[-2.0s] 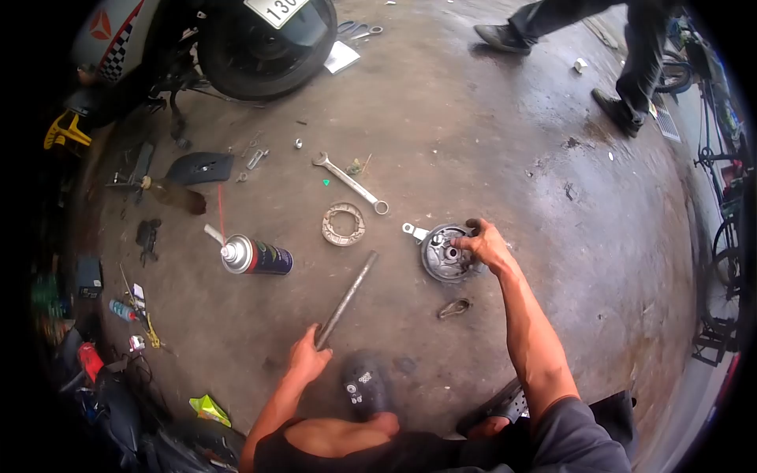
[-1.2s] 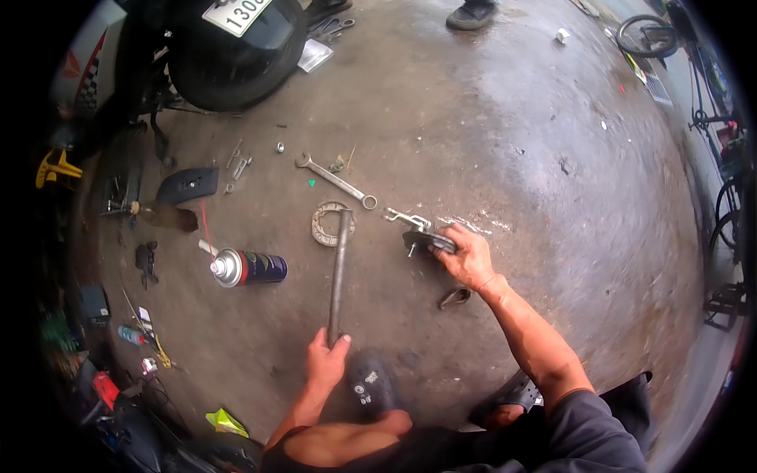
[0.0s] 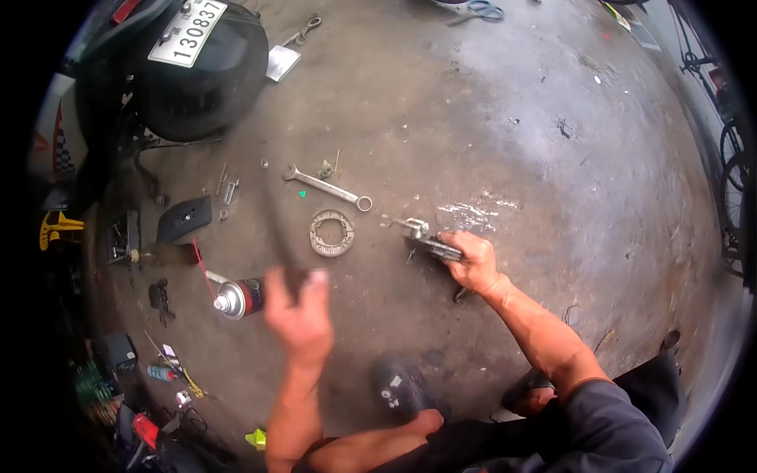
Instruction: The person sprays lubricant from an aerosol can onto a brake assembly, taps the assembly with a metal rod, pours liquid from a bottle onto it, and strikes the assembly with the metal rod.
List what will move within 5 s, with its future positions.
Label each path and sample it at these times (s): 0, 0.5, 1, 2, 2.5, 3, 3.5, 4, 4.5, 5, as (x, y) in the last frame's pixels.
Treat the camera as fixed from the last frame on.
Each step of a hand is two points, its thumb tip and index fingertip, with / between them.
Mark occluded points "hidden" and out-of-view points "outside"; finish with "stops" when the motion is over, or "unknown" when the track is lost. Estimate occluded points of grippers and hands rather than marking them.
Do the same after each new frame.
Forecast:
round drum brake backing plate with lever: (433, 246) (438, 253) (446, 250) (457, 257) (460, 259) (437, 260) (435, 240) (431, 237) (424, 249) (432, 244)
long metal rod: (279, 231) (190, 267) (395, 249) (220, 245) (414, 257) (349, 250) (362, 262) (381, 255) (390, 239) (365, 212)
left hand: (316, 275)/(308, 274) (293, 275)/(294, 278) (368, 293)/(356, 290) (327, 273)/(322, 271) (412, 318)/(398, 311) (375, 309)/(368, 310) (379, 324)/(374, 326) (381, 317)/(374, 317) (378, 299)/(365, 287) (363, 279)/(352, 269)
right hand: (445, 256)/(441, 237) (451, 259)/(446, 245) (460, 258)/(456, 246) (470, 264)/(471, 256) (470, 265)/(472, 258) (438, 276)/(450, 238) (452, 255)/(457, 230) (441, 261)/(451, 237) (446, 262)/(440, 247) (445, 247)/(455, 241)

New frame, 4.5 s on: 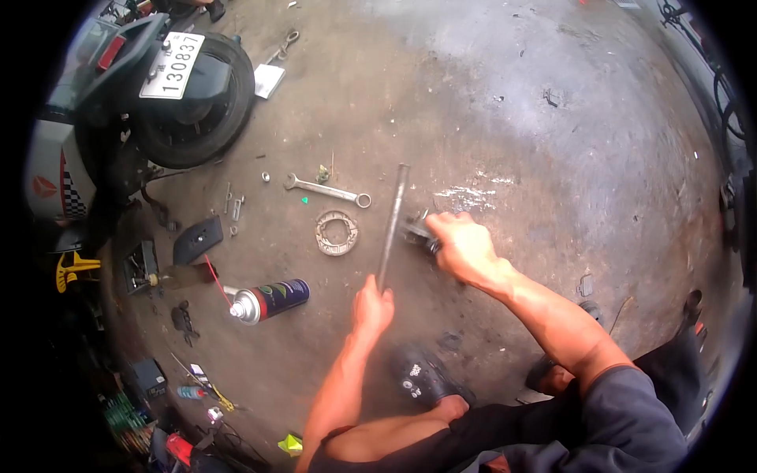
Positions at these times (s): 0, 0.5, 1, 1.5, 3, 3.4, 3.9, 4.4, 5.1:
round drum brake backing plate with lever: (422, 234) (429, 228) (436, 233) (438, 228) (450, 221) (450, 225) (449, 220) (450, 228) (451, 216)
long metal rod: (392, 231) (361, 206) (275, 217) (204, 292) (228, 244) (190, 259) (324, 243) (398, 234) (365, 284)
left hand: (387, 291)/(374, 281) (367, 271)/(356, 263) (328, 265)/(316, 258) (330, 276)/(321, 272) (300, 263)/(300, 267) (289, 255)/(288, 263) (357, 282)/(347, 281) (392, 298)/(378, 288) (373, 334)/(363, 332)
right hand: (446, 245)/(437, 230) (442, 230)/(452, 222) (462, 245)/(456, 233) (449, 241)/(463, 232) (454, 235)/(473, 224) (456, 239)/(471, 226) (453, 235)/(465, 220) (459, 231)/(466, 218) (460, 229)/(467, 216)

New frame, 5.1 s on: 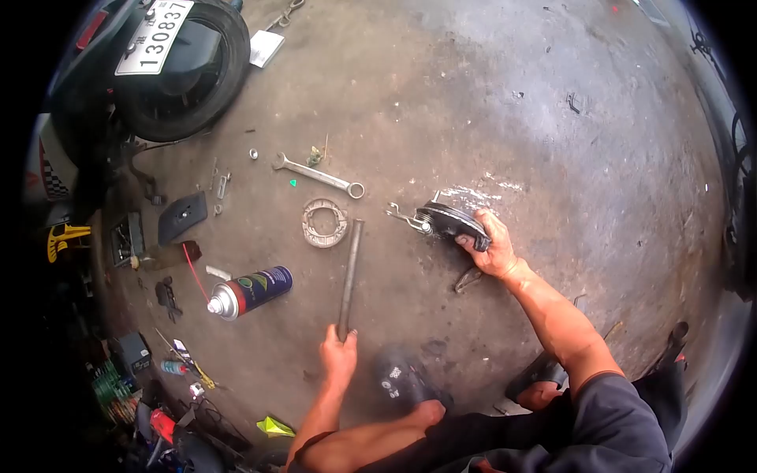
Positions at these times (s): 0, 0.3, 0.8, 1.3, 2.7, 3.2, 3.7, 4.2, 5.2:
round drum brake backing plate with lever: (451, 222) (449, 225) (456, 213) (458, 209) (460, 221) (463, 222) (465, 222) (463, 221) (447, 250)
long metal rod: (350, 279) (362, 295) stops
plastic bottle of brown liquid: (173, 255) (173, 255) (173, 255) (173, 255) (367, 242) (374, 224) (381, 221) (386, 218) (364, 242)
left hand: (355, 333)/(345, 328) (299, 323)/(261, 324) (240, 337)/(211, 341) (171, 263)/(157, 280) (336, 271)/(355, 220) (344, 247)/(373, 201) (344, 244)/(374, 198) (349, 237)/(376, 194) (327, 269)/(348, 221)
right hand: (458, 238)/(468, 225) (456, 242)/(467, 229) (464, 226)/(469, 208) (469, 213)/(472, 195) (466, 239)/(480, 226) (469, 239)/(483, 228) (470, 237)/(484, 227) (469, 236)/(482, 225) (471, 271)/(474, 266)

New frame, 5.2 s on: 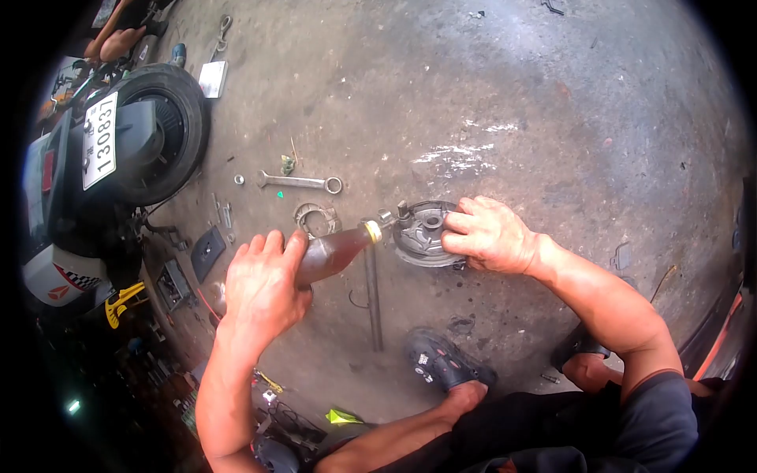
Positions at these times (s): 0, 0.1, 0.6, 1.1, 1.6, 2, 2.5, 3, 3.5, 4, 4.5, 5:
round drum brake backing plate with lever: (428, 233) (428, 232) (429, 231) (428, 232) (429, 232) (427, 234) (425, 222) (424, 219) (416, 322) (415, 318) (411, 329) (397, 346)
plastic bottle of brown liquid: (310, 261) (310, 260) (312, 259) (308, 262) (305, 274) (179, 370) (246, 351) (257, 353) stops
left hand: (295, 291)/(298, 240) (296, 287)/(300, 236) (298, 288)/(300, 235) (295, 290)/(296, 239) (292, 306)/(287, 255) (192, 358)/(168, 374) (251, 342)/(243, 349) (295, 364)/(282, 367) (404, 364)/(366, 311) (392, 358)/(364, 313) (397, 368)/(384, 324) (387, 372)/(354, 336)
right hand: (466, 250)/(465, 246) (467, 250)/(465, 245) (467, 248)/(466, 242) (471, 250)/(465, 241) (471, 252)/(466, 241) (473, 254)/(463, 244) (448, 237)/(450, 221) (427, 218)/(431, 188) (416, 316)/(415, 292) (412, 308)/(414, 292) (408, 325)/(410, 304) (396, 349)/(397, 324)

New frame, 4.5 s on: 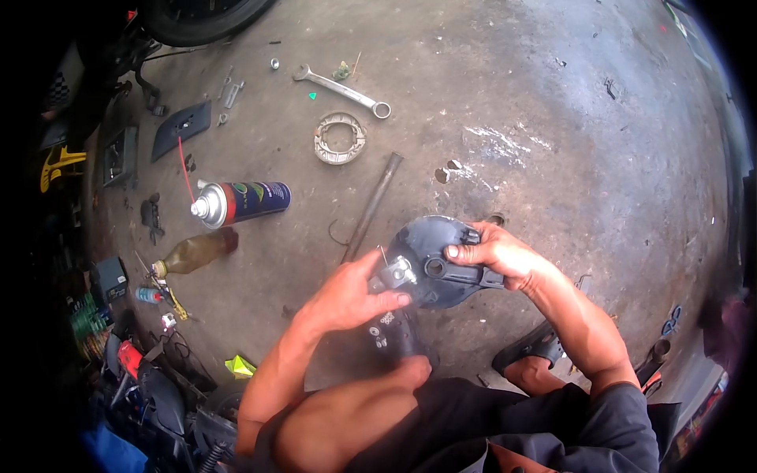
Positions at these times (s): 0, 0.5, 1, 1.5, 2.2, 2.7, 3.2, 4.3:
round drum brake backing plate with lever: (434, 263) (434, 268) (463, 210) (503, 157) (544, 165) (542, 161) (531, 164) (554, 165)
long metal rod: (370, 212) (370, 212) (370, 212) (363, 215) (424, 179) (148, 152) (414, 178) (146, 155)
left hand: (407, 301)/(395, 255) (403, 300)/(375, 249) (415, 243)/(395, 180) (351, 272)/(337, 245) (378, 257)/(356, 228) (266, 206)/(267, 204) (355, 239)/(334, 227) (235, 179)/(237, 189)
right hand: (446, 252)/(434, 240) (452, 262)/(440, 245) (485, 213)/(474, 186) (510, 176)/(516, 151) (542, 194)/(564, 182) (541, 192)/(559, 182) (530, 192)/(554, 183) (556, 188)/(574, 179)

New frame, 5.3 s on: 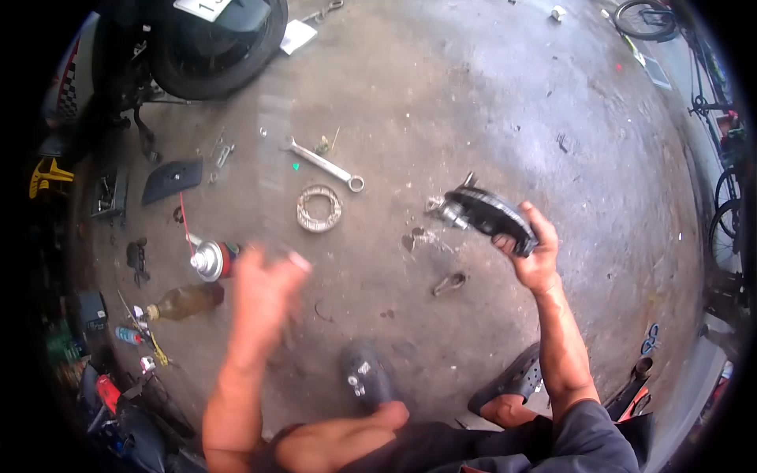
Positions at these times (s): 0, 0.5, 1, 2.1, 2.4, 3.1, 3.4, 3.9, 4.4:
round drum brake backing plate with lever: (488, 219) (477, 211) (477, 211) (437, 247) (438, 243) (409, 277) (415, 273) (400, 262) (385, 265)
long metal rod: (274, 195) (311, 200) (343, 204) (478, 333) (478, 315) (350, 214) (368, 199) (392, 188) (379, 232)
left hand: (302, 255)/(293, 259) (337, 275)/(324, 279) (355, 279)/(342, 276) (386, 308)/(394, 301) (362, 292)/(366, 281) (362, 271)/(354, 264) (376, 254)/(371, 255) (380, 243)/(368, 237) (360, 305)/(348, 292)
right hand: (491, 239)/(507, 218) (485, 226)/(500, 211) (483, 227)/(494, 206) (458, 243)/(444, 242) (464, 251)/(453, 248) (433, 265)/(425, 268) (442, 250)/(424, 267) (423, 275)/(428, 266) (410, 287)/(410, 285)

